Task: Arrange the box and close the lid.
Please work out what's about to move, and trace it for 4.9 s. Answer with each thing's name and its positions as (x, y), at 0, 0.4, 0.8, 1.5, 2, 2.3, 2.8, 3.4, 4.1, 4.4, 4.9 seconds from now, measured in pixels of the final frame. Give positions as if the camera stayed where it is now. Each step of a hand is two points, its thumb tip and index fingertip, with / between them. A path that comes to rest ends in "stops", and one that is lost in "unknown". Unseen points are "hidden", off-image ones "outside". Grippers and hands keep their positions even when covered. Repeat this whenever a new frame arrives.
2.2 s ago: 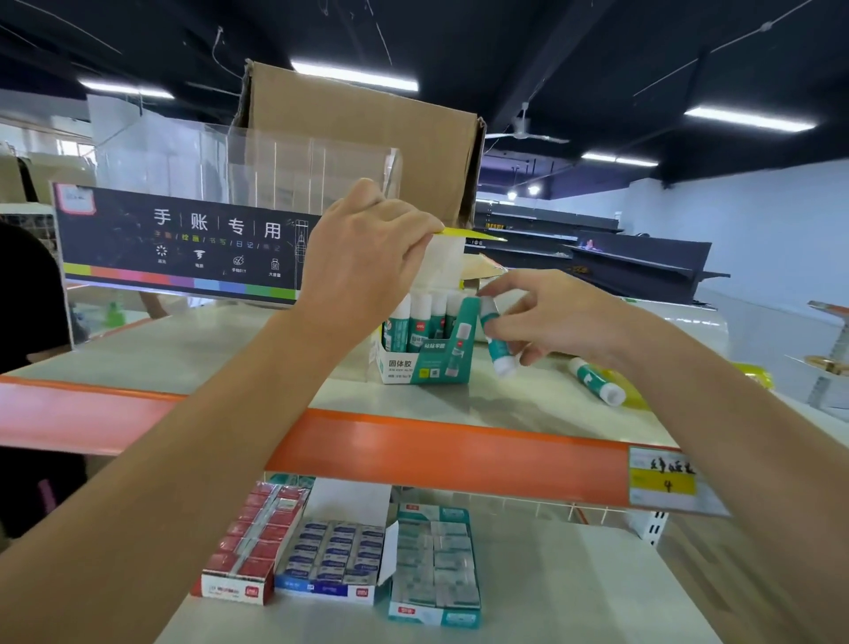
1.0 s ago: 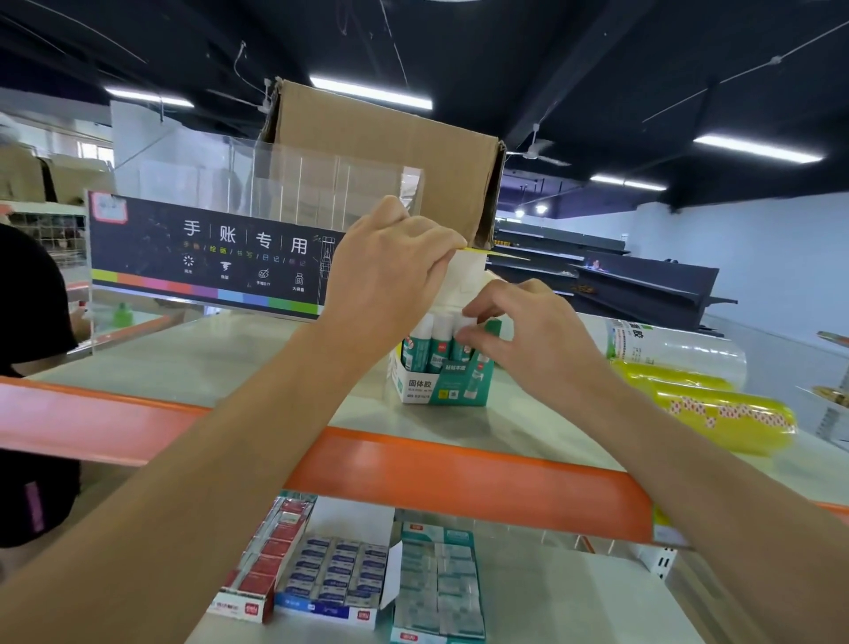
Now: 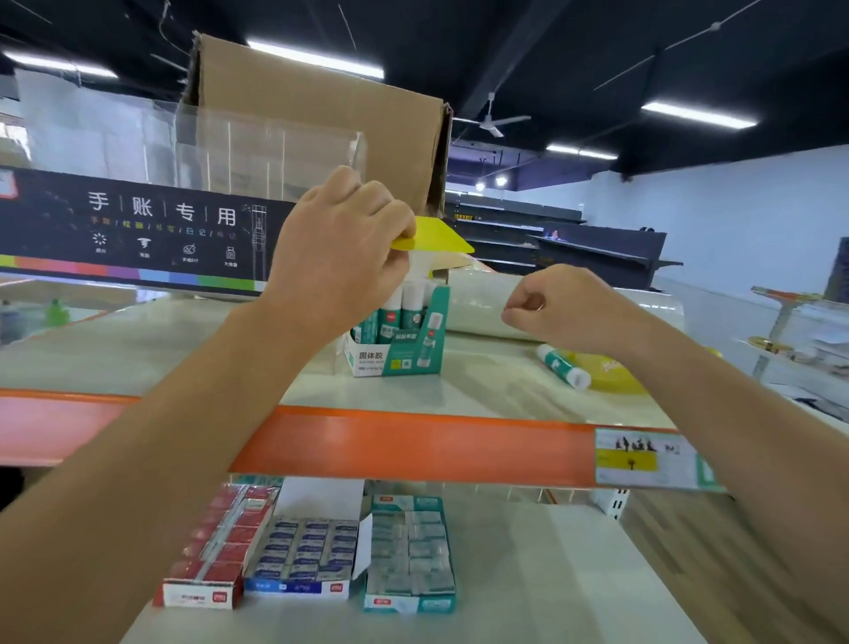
green and white glue stick: (562, 368) (562, 368) (556, 373) (464, 314) (451, 251) (450, 251) (445, 256) (431, 291) hidden hidden hidden
left hand: (399, 237)/(396, 231) (398, 248)/(394, 237) (398, 248)/(392, 234) (390, 213)/(391, 223) (393, 199)/(388, 214) (390, 192)/(387, 207) (386, 190)/(380, 208) (385, 195)/(381, 213) (420, 288)/(400, 262) (422, 295)/(401, 277) (339, 328)/(364, 306)
right hand: (503, 315)/(506, 323) (530, 343)/(533, 336) (520, 344)/(529, 335) (460, 285)/(469, 278) (465, 232)/(488, 224) (458, 243)/(480, 231) (452, 238)/(472, 226) (445, 264)/(438, 279) (478, 230)/(453, 226) (417, 280)/(413, 261) (411, 329)/(417, 279)

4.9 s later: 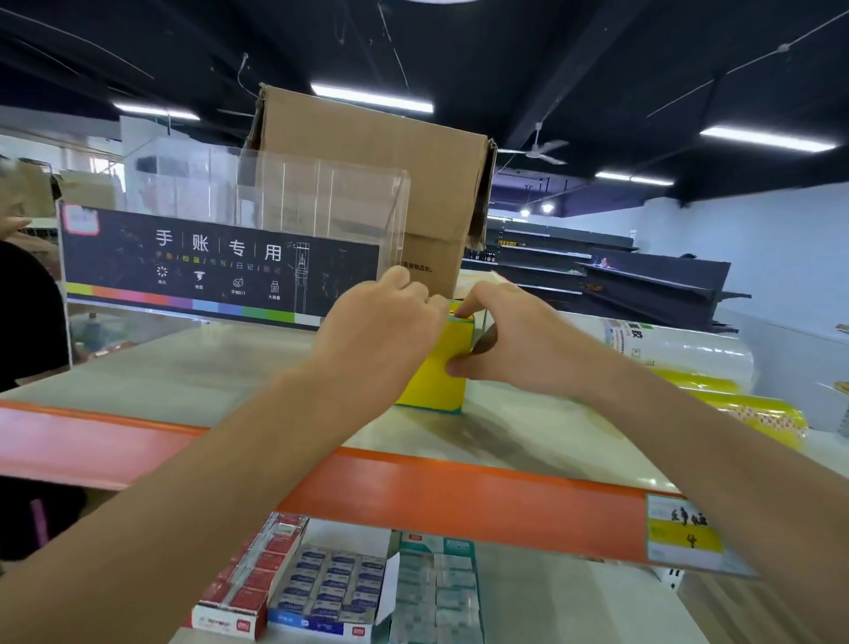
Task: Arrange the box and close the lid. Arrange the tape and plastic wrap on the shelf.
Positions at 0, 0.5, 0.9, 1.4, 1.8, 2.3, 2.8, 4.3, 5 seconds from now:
green glue stick box with yellow lid: (432, 363) (437, 364) (439, 356) (442, 346) stops
long white wrapped tape roll: (637, 352) (637, 352) (637, 352) (637, 352) (642, 345) (632, 346) (640, 270) (596, 257) (530, 249)
left hand: (374, 363)/(399, 342) (415, 317)/(439, 312) (440, 356)/(449, 334) (587, 342)/(582, 304) (589, 389)/(591, 325) (577, 374)/(584, 317) (597, 332)/(567, 268) (590, 319)/(548, 248) (535, 297)/(494, 243)
right hand: (446, 367)/(454, 315) (448, 365)/(449, 304) (501, 334)/(492, 289) (613, 337)/(600, 307) (645, 347)/(630, 321) (641, 343)/(638, 302) (660, 247)/(714, 194) (579, 268)/(595, 240) (514, 258)/(540, 234)

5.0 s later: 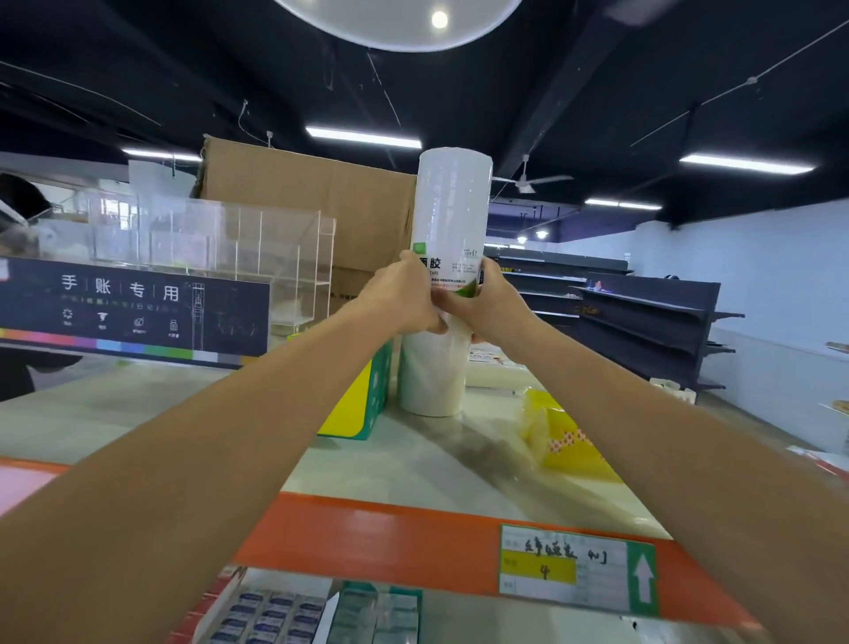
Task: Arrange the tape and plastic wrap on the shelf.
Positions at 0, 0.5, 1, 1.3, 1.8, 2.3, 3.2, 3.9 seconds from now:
thin yellow tape stack: (541, 400) (541, 400) (586, 405) (573, 400) (539, 365) (508, 366) (512, 376) (513, 356)
left hand: (449, 328)/(413, 276) (473, 317)/(470, 244) (572, 396)/(558, 386) (546, 402)/(549, 384) (543, 398)/(528, 382) (501, 373)/(497, 378) (524, 342)/(514, 350) (556, 442)/(538, 411)
right hand: (424, 291)/(458, 266) (481, 318)/(487, 306) (587, 407)/(573, 400) (581, 407)/(570, 396) (549, 345)/(550, 317) (495, 351)/(497, 313) (526, 352)/(540, 312) (578, 427)/(585, 417)

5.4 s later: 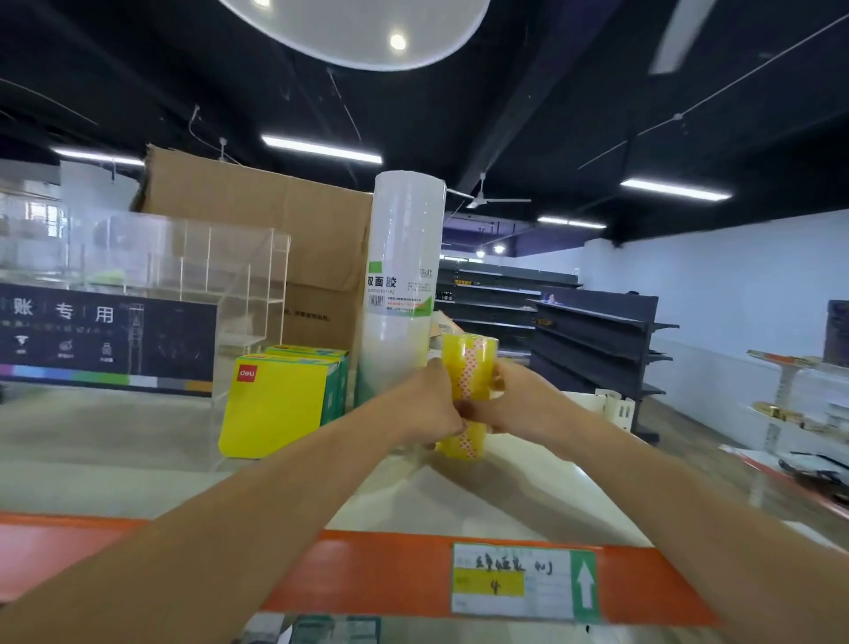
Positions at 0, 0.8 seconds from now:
left hand: (463, 423)/(445, 389) (461, 412)/(432, 354)
right hand: (445, 408)/(454, 400) (472, 380)/(504, 349)

